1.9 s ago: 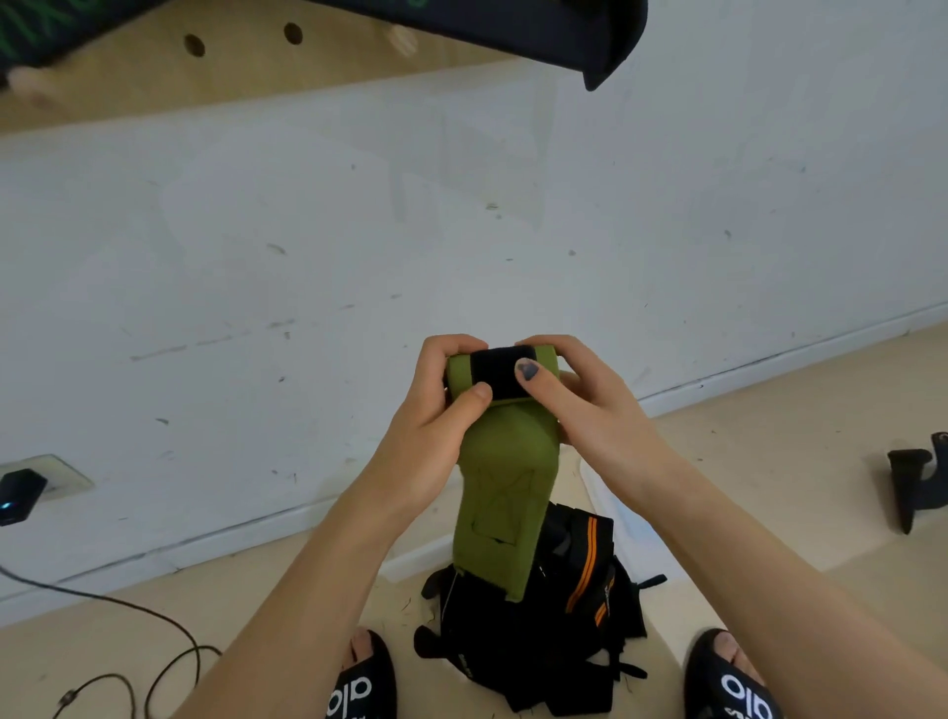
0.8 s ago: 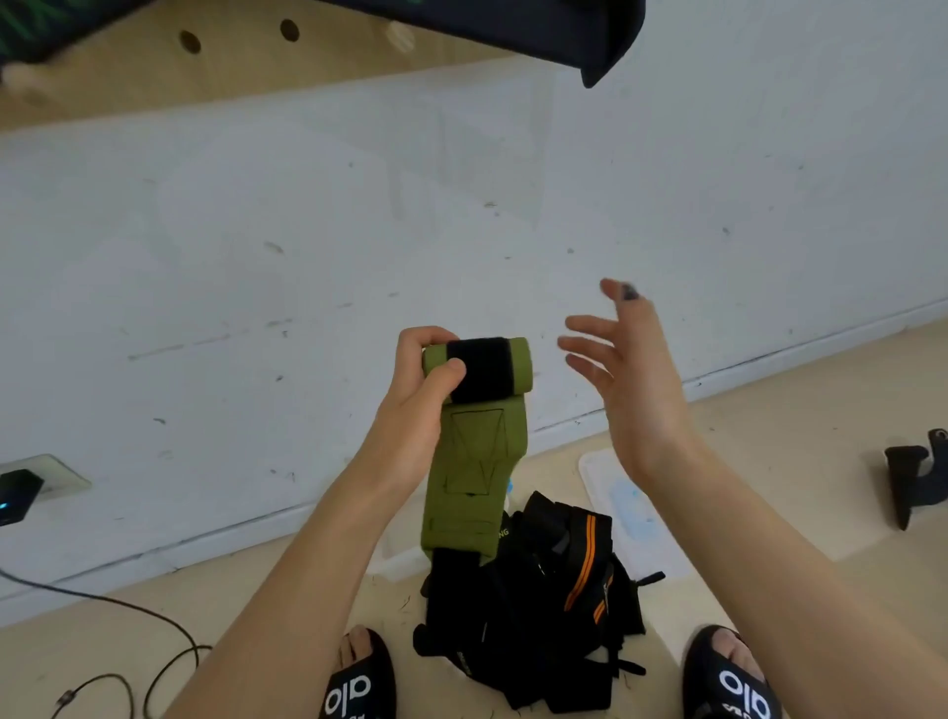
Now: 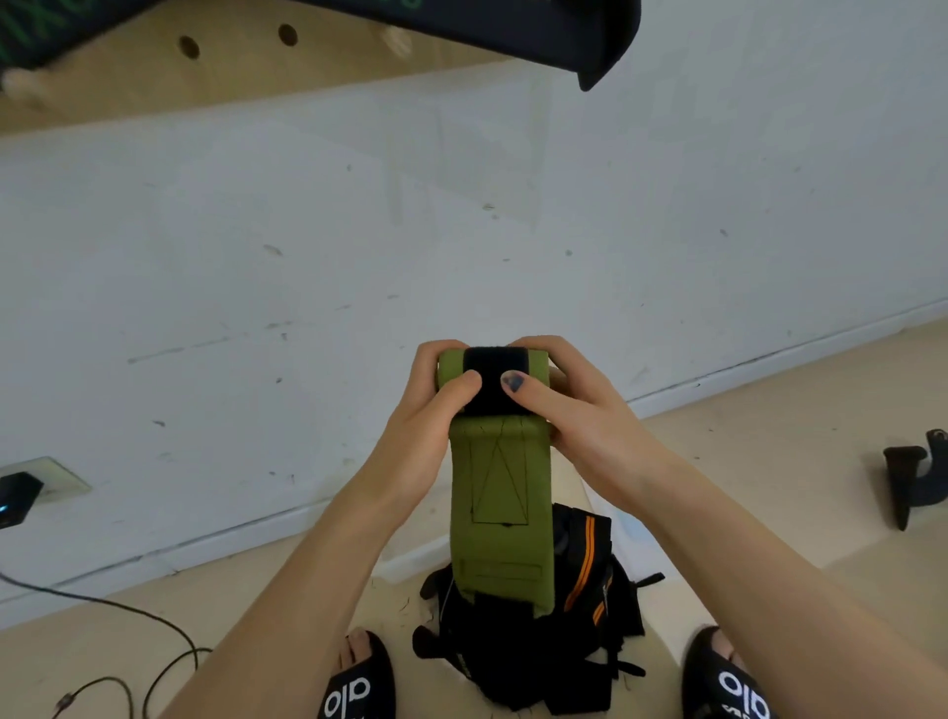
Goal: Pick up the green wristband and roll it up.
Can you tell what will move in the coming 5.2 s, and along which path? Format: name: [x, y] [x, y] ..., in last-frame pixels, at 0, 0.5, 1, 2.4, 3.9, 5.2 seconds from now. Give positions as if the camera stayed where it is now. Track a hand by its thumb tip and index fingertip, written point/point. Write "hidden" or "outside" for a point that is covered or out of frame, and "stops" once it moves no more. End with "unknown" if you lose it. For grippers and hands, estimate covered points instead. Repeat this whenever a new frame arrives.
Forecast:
green wristband with black velcro: [499, 442] [498, 427] [501, 421] [475, 408] [494, 383] [600, 480]
left hand: [472, 367]/[481, 354] [471, 356]/[488, 354] [482, 373]/[482, 335] [446, 382]/[454, 344] [482, 372]/[480, 354] [606, 455]/[581, 453]
right hand: [504, 373]/[498, 357] [508, 371]/[503, 350] [512, 363]/[509, 351] [541, 336]/[539, 317] [517, 400]/[510, 369] [641, 427]/[629, 443]

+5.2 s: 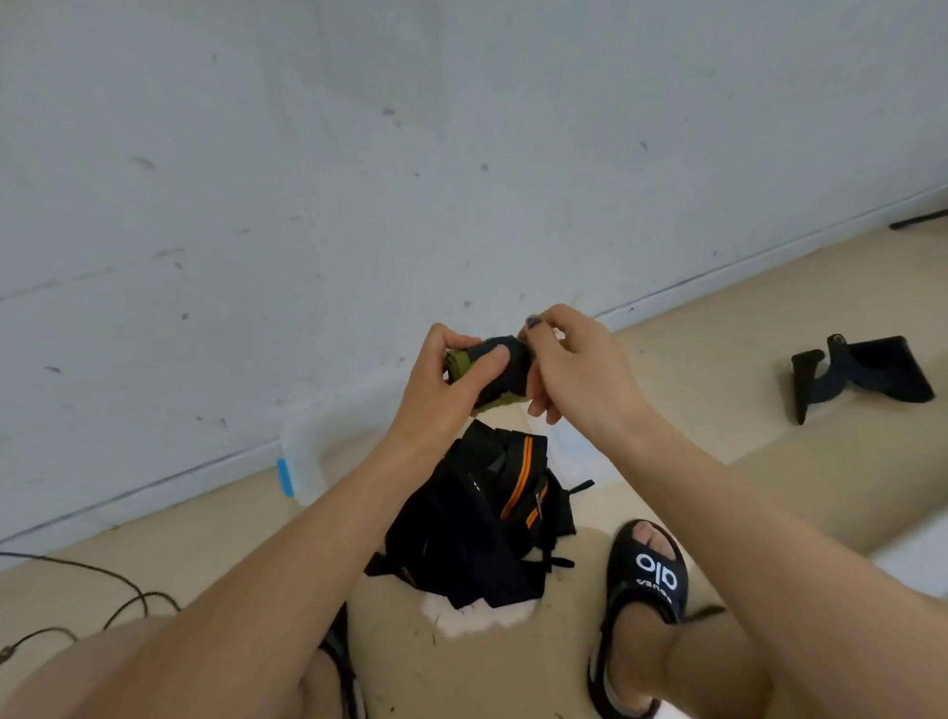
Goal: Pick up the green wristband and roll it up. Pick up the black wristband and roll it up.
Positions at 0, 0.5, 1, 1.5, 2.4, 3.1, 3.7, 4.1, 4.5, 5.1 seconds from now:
green wristband with black velcro: [490, 372] [532, 406] [609, 459] [607, 465] [595, 501] stops
black wristband with yellow XUEYING lettering: hidden hidden [428, 439] [420, 443] [443, 635] [401, 607] [411, 501] [387, 480] [402, 446] [372, 445]
left hand: [501, 352]/[480, 354] [523, 401]/[519, 392] [436, 491]/[469, 452] [437, 484]/[456, 471] [433, 647]/[438, 608] [396, 596]/[386, 580] [413, 504]/[411, 457] [397, 444]/[382, 445] [367, 427]/[375, 393] [346, 358]/[359, 392]
right hand: [532, 321]/[522, 338] [515, 446]/[510, 403] [603, 478]/[626, 491] [606, 500]/[634, 496] [491, 582]/[460, 536] [439, 540]/[459, 540] [405, 452]/[424, 448] [376, 464]/[378, 439] [448, 404]/[413, 381] [395, 411]/[379, 408]

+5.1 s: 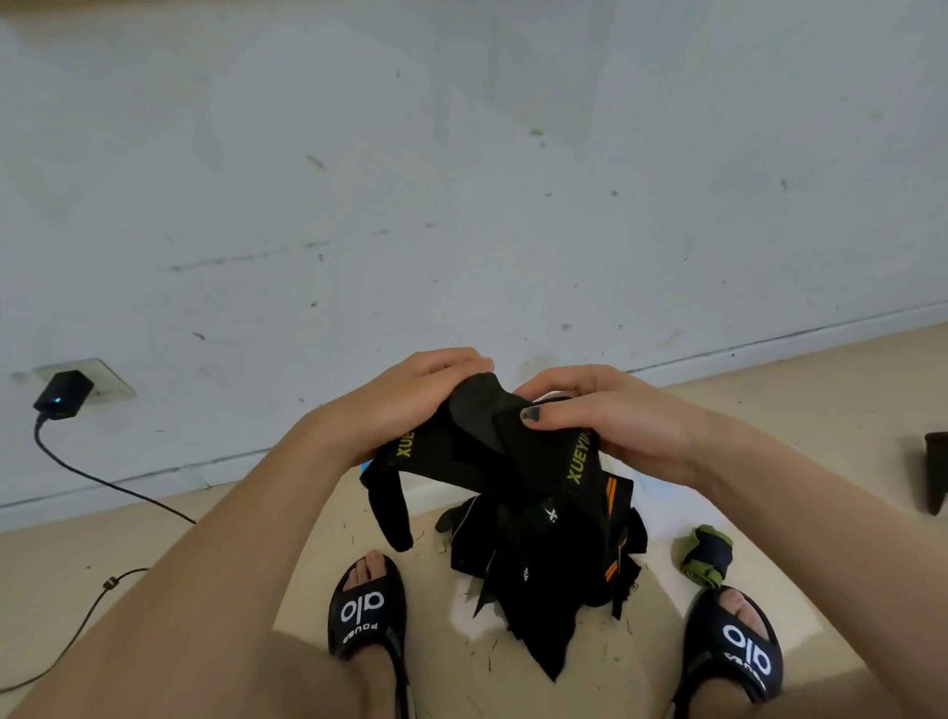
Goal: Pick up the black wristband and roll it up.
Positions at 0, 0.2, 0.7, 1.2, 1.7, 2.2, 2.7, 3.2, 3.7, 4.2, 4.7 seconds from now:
black wristband with yellow XUEYING lettering: [507, 452] [505, 448] [498, 458] [511, 472] [539, 438] [540, 425] [538, 422] [530, 428] [528, 424] [514, 397] [525, 415]
left hand: [488, 362]/[494, 397] [497, 359]/[490, 407] [495, 356]/[463, 408] [509, 385]/[486, 402] [481, 343]/[473, 404] [488, 342]/[506, 333] [481, 324]/[510, 319] [494, 325]/[506, 312] [487, 324]/[500, 307] [483, 311]/[487, 288] [499, 302]/[508, 284]
right hand: [529, 422]/[511, 417] [535, 427]/[518, 427] [552, 394]/[566, 408] [528, 433]/[501, 458] [557, 361]/[537, 370] [561, 341]/[537, 359] [541, 352]/[534, 380] [530, 349]/[519, 376] [525, 348]/[521, 388] [519, 334]/[526, 331] [531, 309]/[509, 344]

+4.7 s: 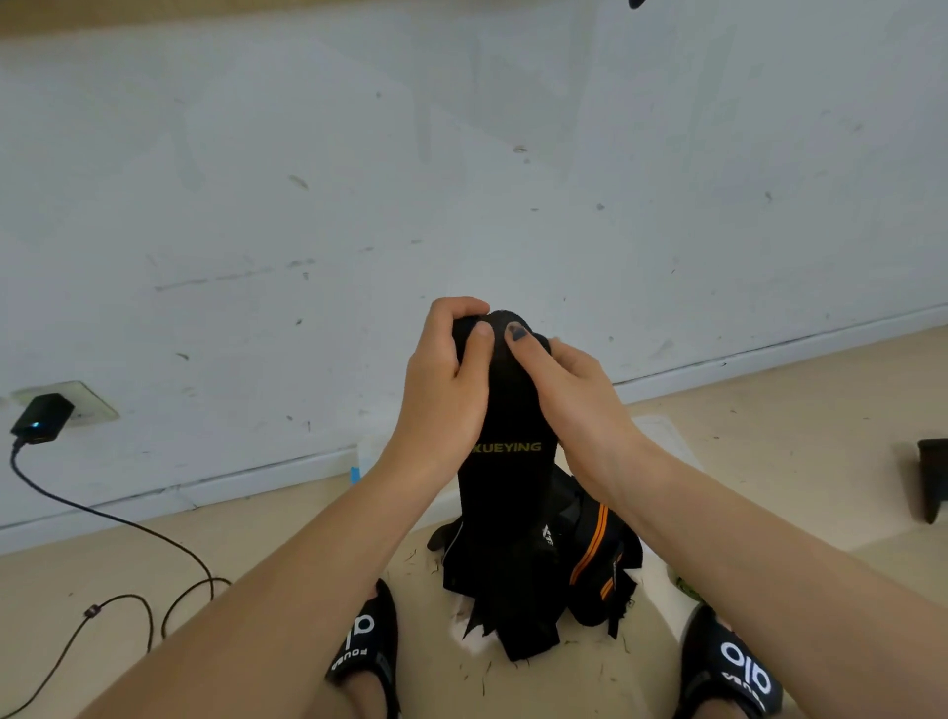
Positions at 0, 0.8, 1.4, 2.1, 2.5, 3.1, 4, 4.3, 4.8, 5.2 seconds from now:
black wristband with yellow XUEYING lettering: [508, 437] [521, 432] [524, 405] [515, 436] [518, 429] [515, 429] [517, 421] [514, 422] [496, 429] [499, 428]
left hand: [480, 322]/[489, 304] [490, 316]/[484, 326] [518, 370]/[531, 366] [475, 347]/[503, 358] [498, 366]/[502, 375] [513, 380]/[512, 352] [493, 348]/[497, 325] [484, 348]/[494, 330] [498, 338]/[515, 356] [504, 345]/[509, 353]
right hand: [512, 330]/[491, 365] [542, 312]/[519, 339] [549, 307]/[525, 330] [527, 394]/[514, 395] [534, 383]/[525, 395] [549, 391]/[550, 346] [542, 345]/[528, 359] [531, 342]/[516, 349] [530, 355]/[529, 304] [529, 366]/[532, 302]

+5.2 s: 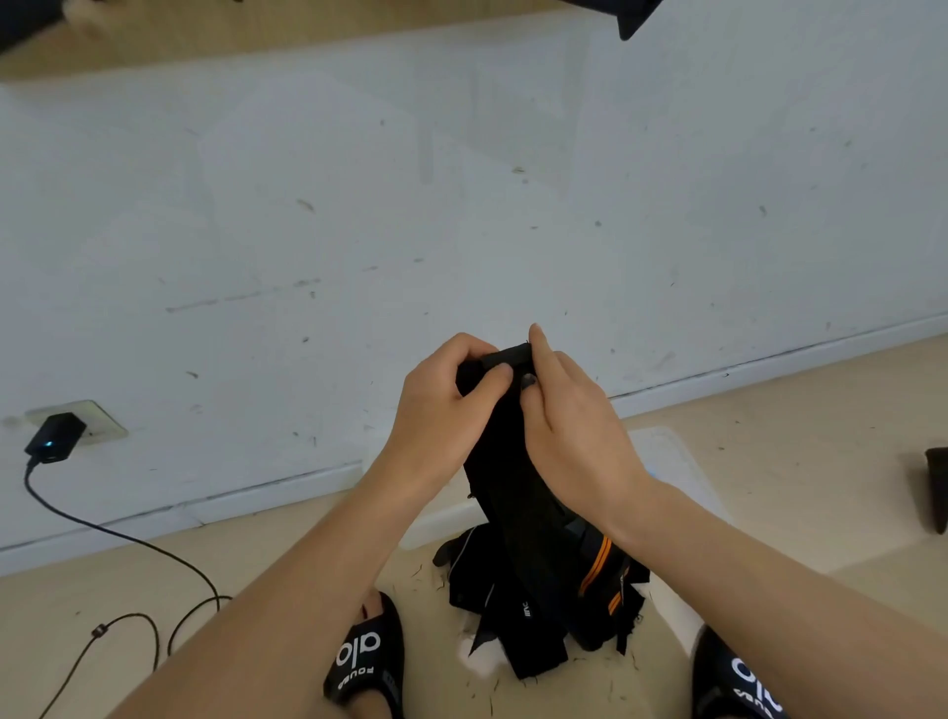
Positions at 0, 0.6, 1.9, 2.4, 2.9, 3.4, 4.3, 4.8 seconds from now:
black wristband with yellow XUEYING lettering: [502, 442] [499, 443] [530, 431] [523, 432] [532, 438] [520, 427] [531, 429] [527, 420]
left hand: [506, 361]/[511, 368] [500, 349]/[499, 358] [513, 360]/[519, 346] [512, 361]/[522, 360] [516, 355]/[523, 350] [523, 365]/[525, 351] [520, 373]/[526, 350] [509, 365]/[522, 343]
right hand: [531, 381]/[533, 319] [528, 379]/[531, 313] [557, 356]/[543, 349] [545, 349]/[527, 355] [542, 367]/[534, 354] [540, 366]/[524, 360] [541, 374]/[537, 362] [541, 357]/[526, 355]

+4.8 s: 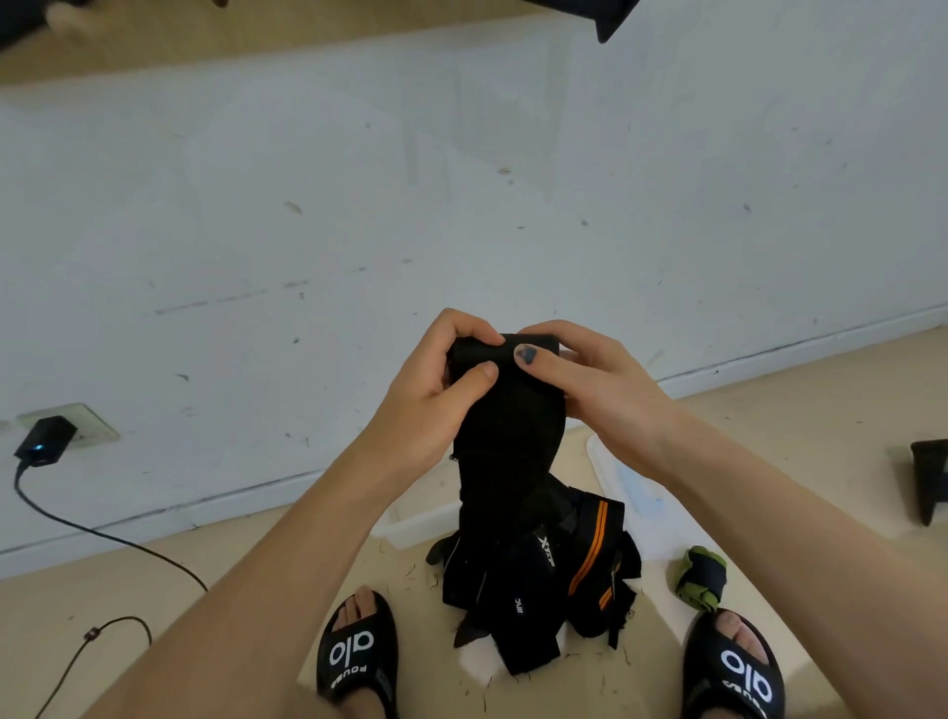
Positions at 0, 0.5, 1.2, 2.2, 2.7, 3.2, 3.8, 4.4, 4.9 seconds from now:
black wristband with yellow XUEYING lettering: [510, 415] [507, 416] [517, 416] [517, 410] [501, 398] [511, 402] [510, 402] [501, 407] [494, 407]
left hand: [491, 361]/[503, 340] [487, 368]/[503, 347] [489, 355]/[500, 329] [482, 345]/[491, 325] [462, 343]/[482, 326] [494, 371]/[503, 343] [492, 374]/[486, 314] [487, 369]/[495, 331] [476, 338]/[479, 326]
right hand: [523, 353]/[508, 351] [524, 349]/[507, 344] [521, 355]/[511, 344] [517, 354]/[508, 346] [534, 383]/[514, 340] [521, 399]/[517, 348] [516, 360]/[512, 330] [506, 344]/[507, 335] [509, 355]/[509, 316]

